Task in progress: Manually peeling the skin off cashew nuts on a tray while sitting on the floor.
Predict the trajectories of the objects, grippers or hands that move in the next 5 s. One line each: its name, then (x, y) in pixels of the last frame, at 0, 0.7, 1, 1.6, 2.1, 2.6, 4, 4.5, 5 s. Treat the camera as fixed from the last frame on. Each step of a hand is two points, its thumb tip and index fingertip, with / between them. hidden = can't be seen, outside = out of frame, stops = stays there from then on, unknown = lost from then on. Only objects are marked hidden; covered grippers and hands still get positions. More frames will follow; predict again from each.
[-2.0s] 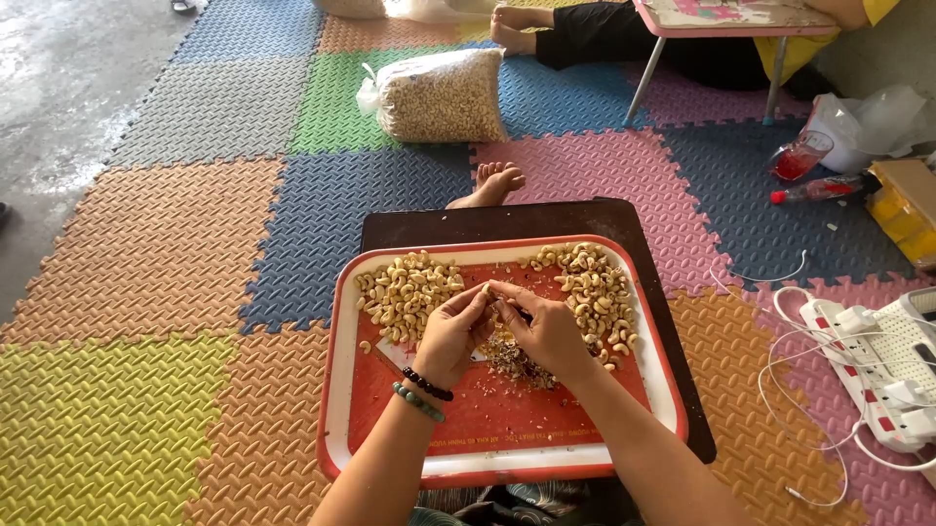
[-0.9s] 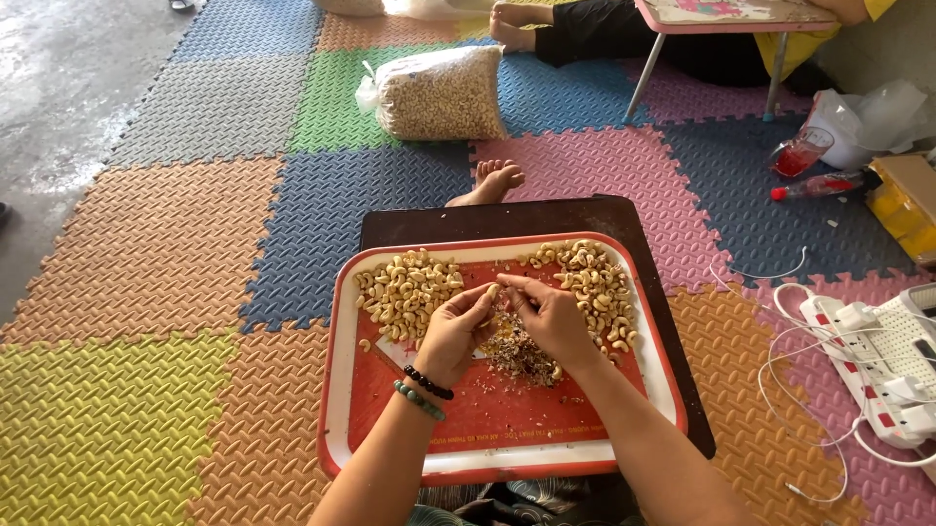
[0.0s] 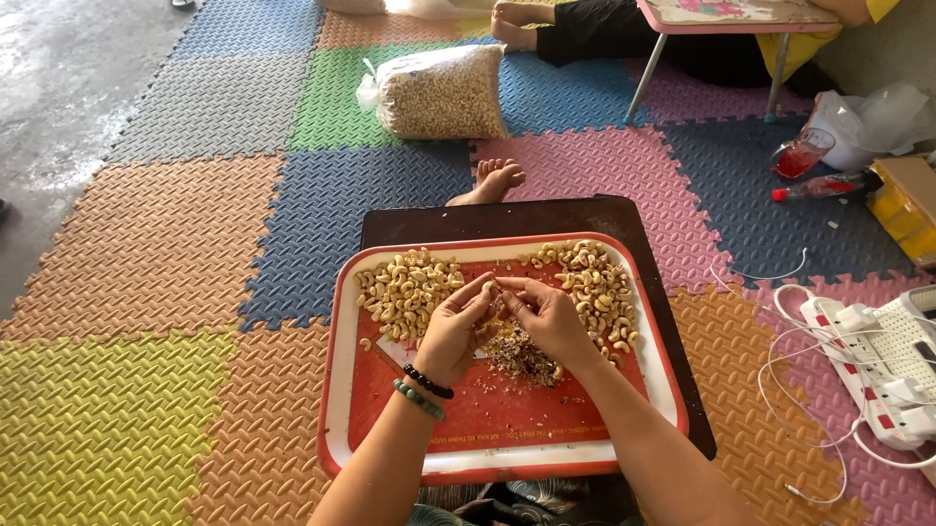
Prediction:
small black-handled peeling knife: (525, 300) (518, 305) (523, 300) (533, 282) (541, 268) (529, 301) stops
cashew nut: (488, 288) (484, 293) (491, 289) (453, 286) hidden hidden hidden hidden hidden
cashew nut: hidden hidden hidden hidden (511, 278) (482, 290) (492, 289) stops
left hand: (484, 294)/(486, 276) (480, 291)/(488, 287) (486, 291)/(490, 288) (456, 288)/(455, 263) (486, 300)/(486, 281) (478, 288)/(482, 279) (487, 293)/(492, 279) (485, 293)/(491, 277) (492, 298)/(496, 281)
right hand: (505, 298)/(494, 285) (497, 306)/(489, 285) (500, 299)/(493, 285) (545, 268)/(538, 230) (511, 281)/(518, 239) (504, 297)/(495, 270) (496, 297)/(488, 282) (505, 297)/(496, 276) (498, 298)/(491, 279)

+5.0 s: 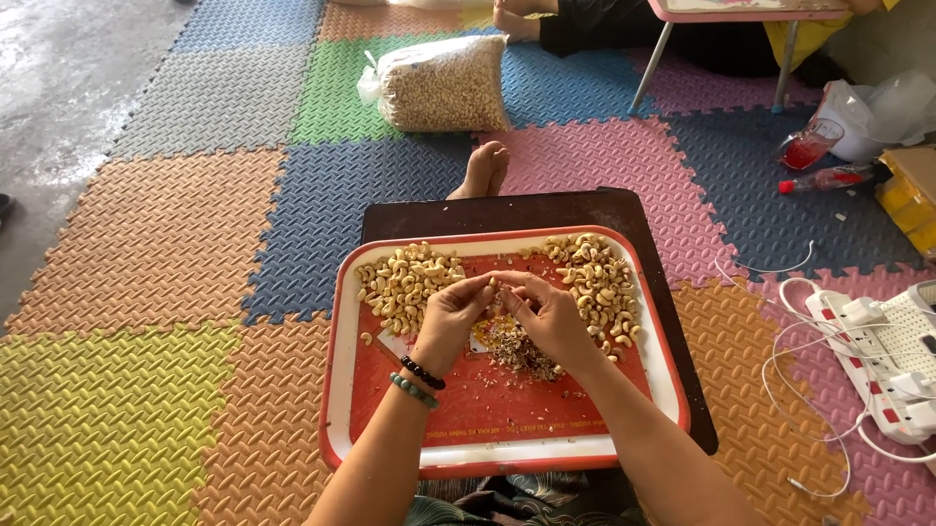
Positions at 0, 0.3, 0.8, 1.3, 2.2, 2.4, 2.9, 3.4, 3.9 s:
small black-handled peeling knife: (528, 300) (529, 299) (534, 298) (637, 313) (537, 298) (525, 301) (524, 301) (529, 298) (534, 295)
left hand: (490, 292)/(494, 274) (490, 291)/(493, 275) (499, 295)/(489, 270) (467, 285)/(469, 268) (483, 286)/(486, 274) (480, 290)/(488, 274) (481, 292)/(491, 279) (483, 291)/(492, 284) (491, 294)/(484, 280)
right hand: (495, 292)/(489, 272) (502, 291)/(491, 276) (509, 293)/(497, 276) (556, 282)/(550, 239) (508, 288)/(497, 268) (498, 297)/(484, 275) (497, 300)/(485, 282) (507, 287)/(497, 270) (509, 290)/(497, 278)

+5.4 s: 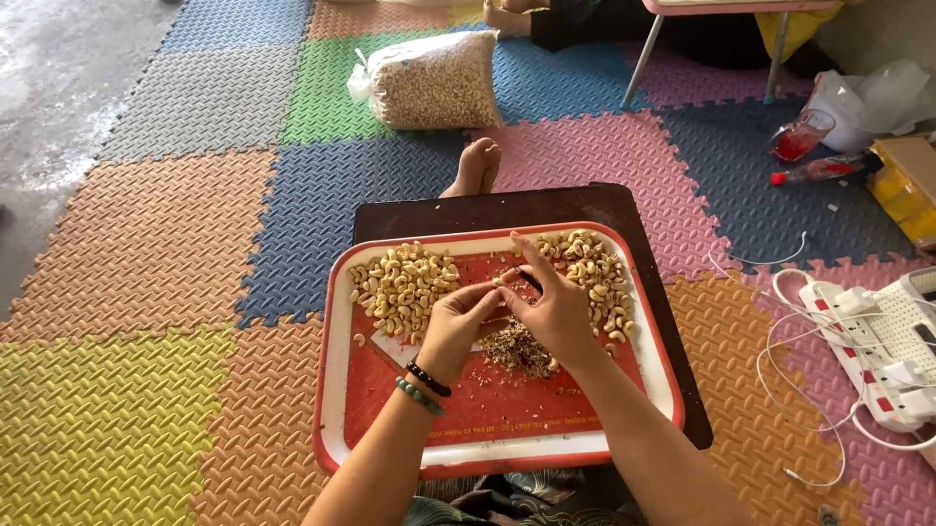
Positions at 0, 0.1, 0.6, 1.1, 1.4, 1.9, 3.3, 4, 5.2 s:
small black-handled peeling knife: (531, 282) (528, 284) (521, 300) (522, 299) (522, 299) (522, 298) stops
left hand: (494, 294)/(500, 284) (489, 289)/(493, 281) (482, 287)/(481, 273) (482, 291)/(484, 278) (484, 291)/(485, 280) (487, 293)/(487, 282) (477, 281)/(486, 267) (476, 285)/(492, 272) (472, 281)/(481, 279)
right hand: (501, 292)/(513, 230) (498, 296)/(510, 234) (496, 294)/(486, 272) (500, 293)/(490, 282) stops

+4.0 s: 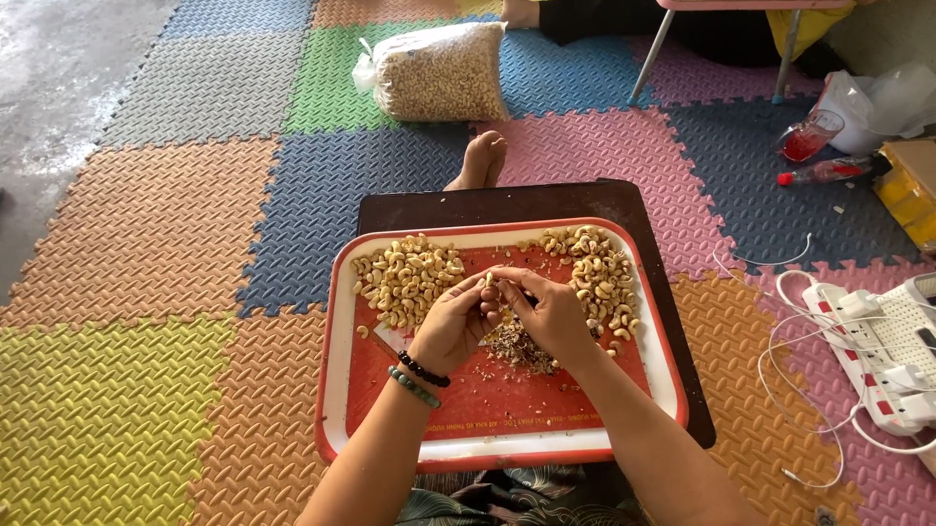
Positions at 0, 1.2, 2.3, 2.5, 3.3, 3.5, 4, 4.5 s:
small black-handled peeling knife: (526, 297) (532, 291) (603, 299) (592, 298) (542, 296) (527, 295) (528, 291) (600, 330)
left hand: (478, 280)/(494, 267) (474, 276)/(483, 274) (464, 278)/(466, 267) (478, 286)/(482, 273) stops
right hand: (500, 287)/(492, 275) (505, 284)/(497, 273) (528, 260)/(513, 224) (529, 261)/(519, 229) (523, 271)/(519, 245) (503, 291)/(495, 268) stops

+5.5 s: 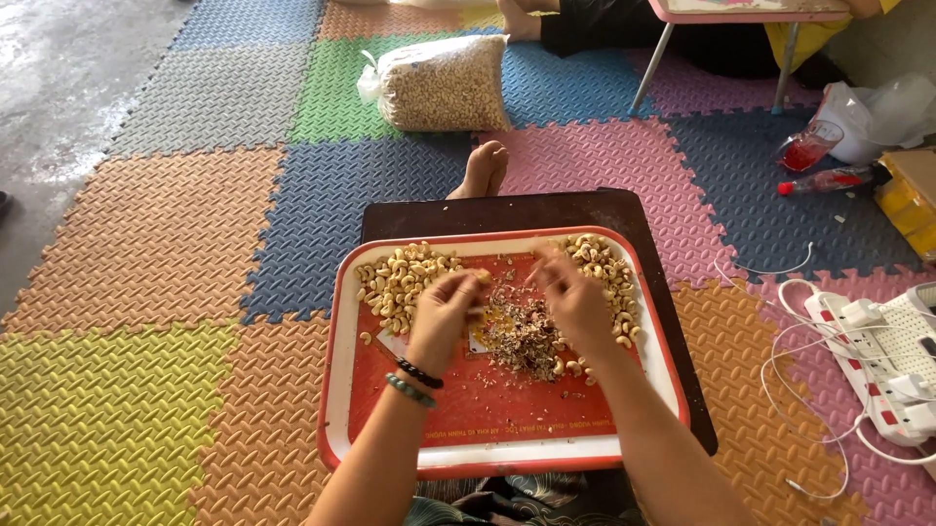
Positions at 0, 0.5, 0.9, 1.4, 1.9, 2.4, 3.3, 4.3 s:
small black-handled peeling knife: (632, 318) (643, 311) (545, 282) (537, 298) (531, 304) (530, 305) (524, 301) hidden
cashew nut: hidden hidden (510, 288) (494, 286) (491, 283) (490, 284) (488, 281) (492, 288)
left hand: (476, 277)/(483, 275) (480, 284)/(482, 276) (501, 296)/(504, 281) (490, 291)/(489, 283) (486, 286)/(487, 277) (486, 285)/(488, 278) (493, 289)/(489, 276) (497, 297)/(492, 282)
right hand: (539, 268)/(532, 257) (563, 270)/(561, 234) (512, 288)/(523, 242) (510, 287)/(497, 271) (508, 298)/(492, 286) stops

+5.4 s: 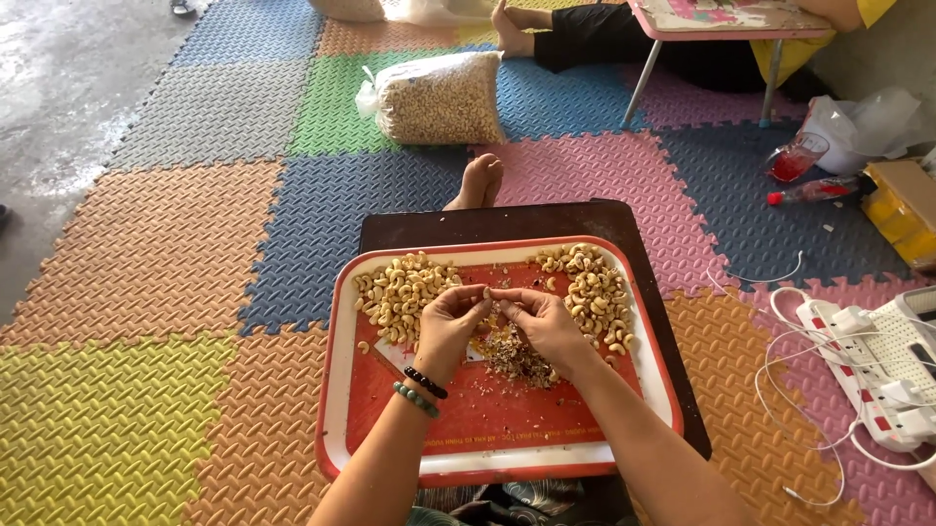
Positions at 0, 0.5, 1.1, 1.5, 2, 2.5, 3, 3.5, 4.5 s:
small black-handled peeling knife: hidden (521, 306) (521, 307) (520, 307) (526, 294) (545, 286) (535, 296) (548, 288) (559, 289)
left hand: (491, 301)/(486, 289) (485, 300)/(484, 290) (490, 300)/(486, 289) (496, 301)/(491, 294) (496, 304)/(493, 294) (485, 294)/(490, 291) (494, 300)/(496, 293) (492, 301)/(493, 289) (495, 316)/(500, 306)
right hand: (503, 303)/(490, 294) (498, 303)/(489, 294) (499, 304)/(488, 289) (498, 296)/(488, 290) (492, 300)/(501, 261) (509, 291)/(529, 242) (501, 305)/(519, 247) (522, 286)/(542, 232) (538, 275)/(546, 239)

